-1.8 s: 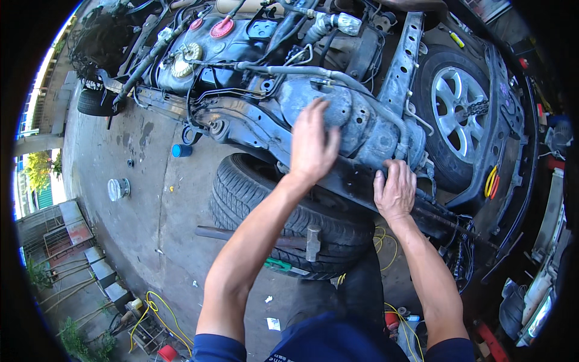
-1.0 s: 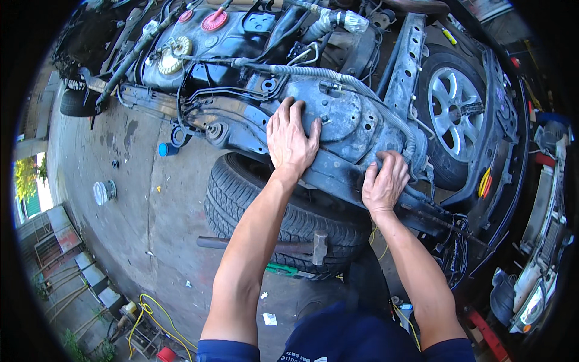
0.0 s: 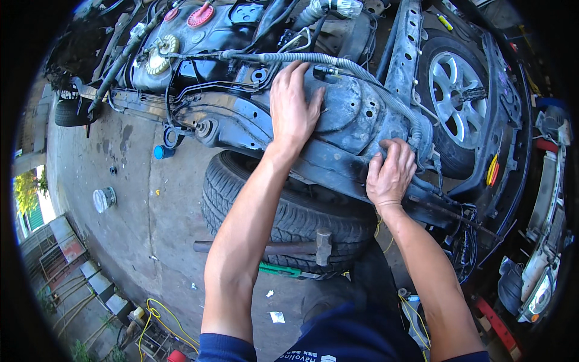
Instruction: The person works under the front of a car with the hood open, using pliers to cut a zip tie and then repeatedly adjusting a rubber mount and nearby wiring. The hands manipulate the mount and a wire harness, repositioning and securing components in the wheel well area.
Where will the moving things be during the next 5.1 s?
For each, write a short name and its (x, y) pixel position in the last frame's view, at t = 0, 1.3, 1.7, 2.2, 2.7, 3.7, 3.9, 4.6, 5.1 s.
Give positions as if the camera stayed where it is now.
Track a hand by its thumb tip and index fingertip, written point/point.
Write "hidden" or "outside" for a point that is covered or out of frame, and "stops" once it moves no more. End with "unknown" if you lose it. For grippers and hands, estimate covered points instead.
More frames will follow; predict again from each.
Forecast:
left hand: (321, 89)/(305, 64) (339, 85)/(327, 68) (340, 86)/(327, 67) (338, 86)/(325, 63) (260, 110)/(227, 107) (255, 111)/(223, 109) stops
right hand: (377, 154)/(385, 144) (376, 158)/(385, 145) (377, 158)/(385, 145) (377, 157)/(384, 145) (375, 158)/(384, 144) (342, 88)/(345, 82) (342, 87)/(345, 83) (343, 86)/(346, 84) (341, 88)/(342, 78)

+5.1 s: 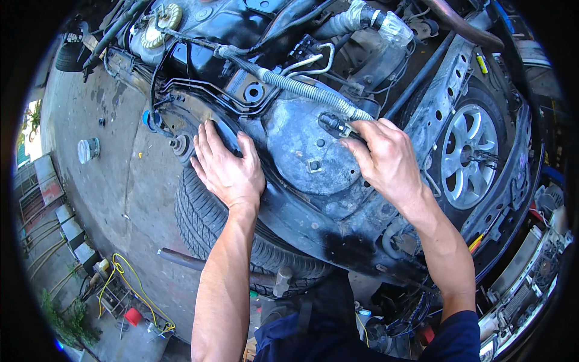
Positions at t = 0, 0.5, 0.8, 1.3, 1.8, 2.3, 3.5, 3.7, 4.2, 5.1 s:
right hand: (348, 142)/(354, 128) (352, 140)/(361, 134) (355, 141)/(362, 133) (358, 140)/(363, 135) (363, 141)/(365, 135) (354, 144)/(361, 132) (352, 139)/(356, 131) (352, 141)/(359, 137) (355, 140)/(360, 129) (357, 139)/(363, 143)

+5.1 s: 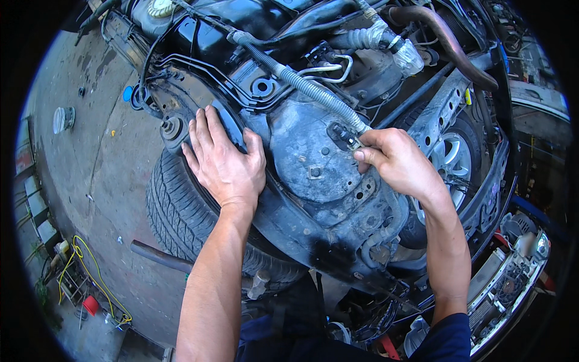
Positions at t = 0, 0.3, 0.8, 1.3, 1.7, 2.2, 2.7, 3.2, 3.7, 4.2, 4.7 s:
right hand: (358, 153)/(360, 156) (357, 153)/(358, 155) (356, 151)/(356, 157) (362, 152)/(362, 156) (362, 149)/(356, 152) (358, 154)/(354, 147) (356, 154)/(356, 146) (355, 157)/(363, 142) (353, 150)/(361, 143) (342, 149)/(357, 141) (349, 151)/(355, 139)

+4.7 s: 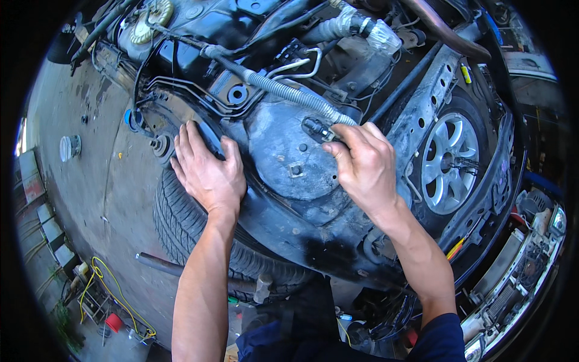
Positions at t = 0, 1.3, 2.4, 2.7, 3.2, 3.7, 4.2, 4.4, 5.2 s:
left hand: (222, 139)/(186, 123) (225, 139)/(187, 123) (339, 237)/(338, 210) (324, 349)/(332, 338) (364, 257)/(366, 241) (413, 109)/(399, 71) (431, 113)/(415, 76) (426, 113)/(416, 86) (411, 94)/(418, 92)
right hand: (330, 145)/(335, 131) (336, 143)/(338, 128) (317, 341)/(321, 340) (300, 336)/(301, 335) (395, 327)/(388, 329) (378, 189)/(371, 192) (374, 204)/(362, 208) stops

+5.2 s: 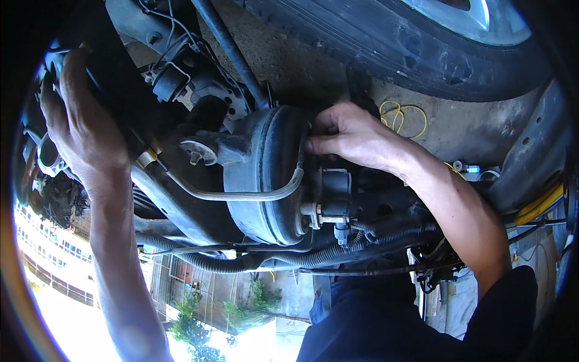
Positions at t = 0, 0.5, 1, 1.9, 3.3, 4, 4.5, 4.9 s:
left hand: (82, 72)/(80, 43) (78, 75)/(78, 42) (79, 72)/(74, 47) (84, 69)/(68, 48) (82, 71)/(81, 39) (84, 73)/(76, 44) (80, 75)/(81, 39) (80, 76)/(76, 43)
right hand: (306, 146)/(306, 144) (302, 137)/(310, 144) (302, 134)/(312, 140) (303, 136)/(310, 141) (306, 148)/(297, 145) stops

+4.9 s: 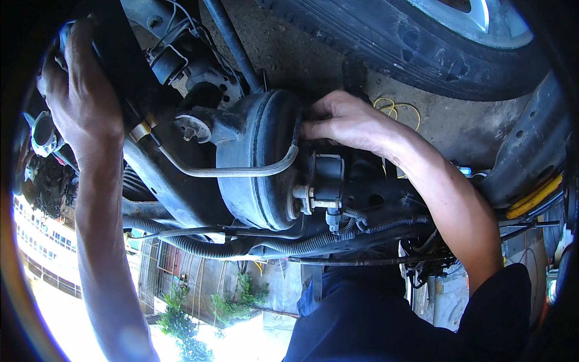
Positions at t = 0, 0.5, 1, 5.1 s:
right hand: (297, 133)/(303, 132) (293, 137)/(297, 132) (303, 129)/(307, 135) (320, 134)/(312, 127)

